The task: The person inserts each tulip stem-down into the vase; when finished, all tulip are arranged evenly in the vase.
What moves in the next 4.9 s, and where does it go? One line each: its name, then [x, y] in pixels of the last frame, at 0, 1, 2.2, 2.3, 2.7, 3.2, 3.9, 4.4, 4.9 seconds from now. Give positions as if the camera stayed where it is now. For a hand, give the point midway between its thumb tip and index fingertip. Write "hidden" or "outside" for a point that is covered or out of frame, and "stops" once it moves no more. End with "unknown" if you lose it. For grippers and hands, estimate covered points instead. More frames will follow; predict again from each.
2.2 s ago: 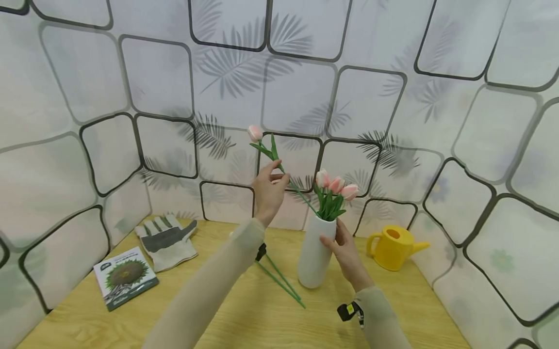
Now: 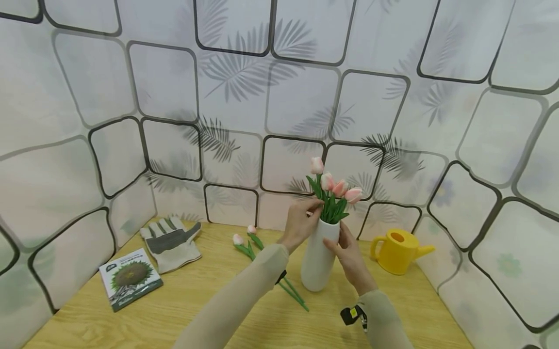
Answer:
pale pink tulip: [254, 259] [254, 259] [254, 259] [254, 259] [254, 259] [254, 259] [267, 271] [269, 269] [263, 255]
left hand: [323, 205] [324, 207] [294, 221] [289, 222] [275, 232] [259, 251] [254, 257] [256, 257] [255, 242]

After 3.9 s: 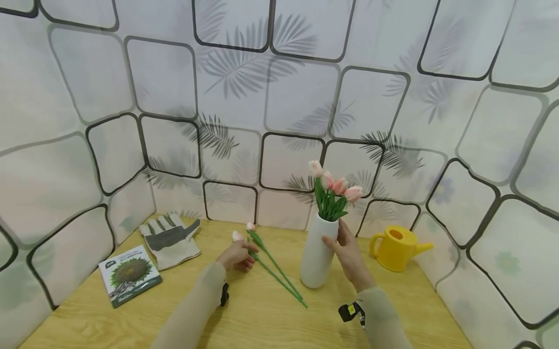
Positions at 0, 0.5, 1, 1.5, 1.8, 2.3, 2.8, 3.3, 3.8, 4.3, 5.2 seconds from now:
pale pink tulip: [266, 269] [268, 267] [263, 253] [259, 240] [255, 224] [254, 214] [260, 196] [264, 182] [273, 171] [291, 169] [320, 188]
left hand: [254, 254] [255, 254] [254, 239] [250, 222] [250, 212] [247, 202] [252, 187] [261, 175] [279, 169] [299, 172] [321, 194]

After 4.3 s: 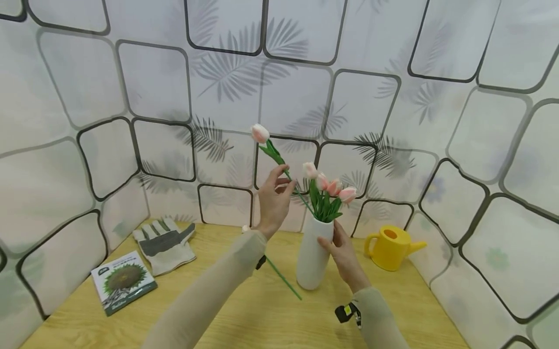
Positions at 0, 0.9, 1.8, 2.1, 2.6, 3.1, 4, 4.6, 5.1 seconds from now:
pale pink tulip: [286, 172] [315, 190] [331, 203] [331, 211] stops
left hand: [294, 173] [316, 196] [328, 211] [329, 208] [331, 215] [324, 210] [279, 233] [263, 244] [261, 250]

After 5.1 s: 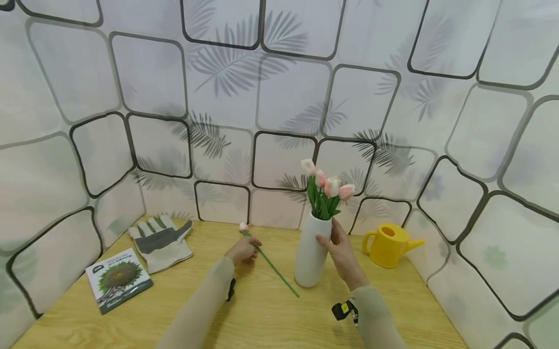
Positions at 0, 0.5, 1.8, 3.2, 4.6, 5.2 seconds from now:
pink tulip: [266, 259] [265, 260] [254, 224] [254, 190] [283, 173] [307, 180]
left hand: [258, 248] [258, 249] [248, 215] [248, 180] [283, 169] [305, 178]

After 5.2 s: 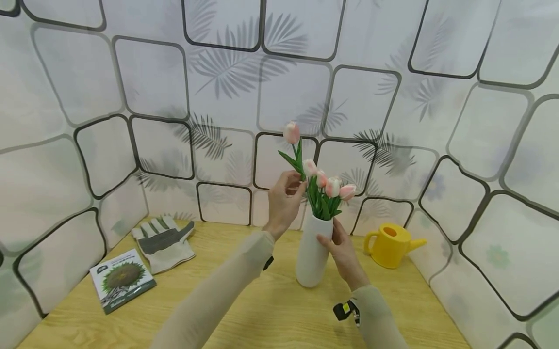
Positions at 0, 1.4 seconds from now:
pink tulip: [304, 179] [321, 207]
left hand: [305, 179] [316, 210]

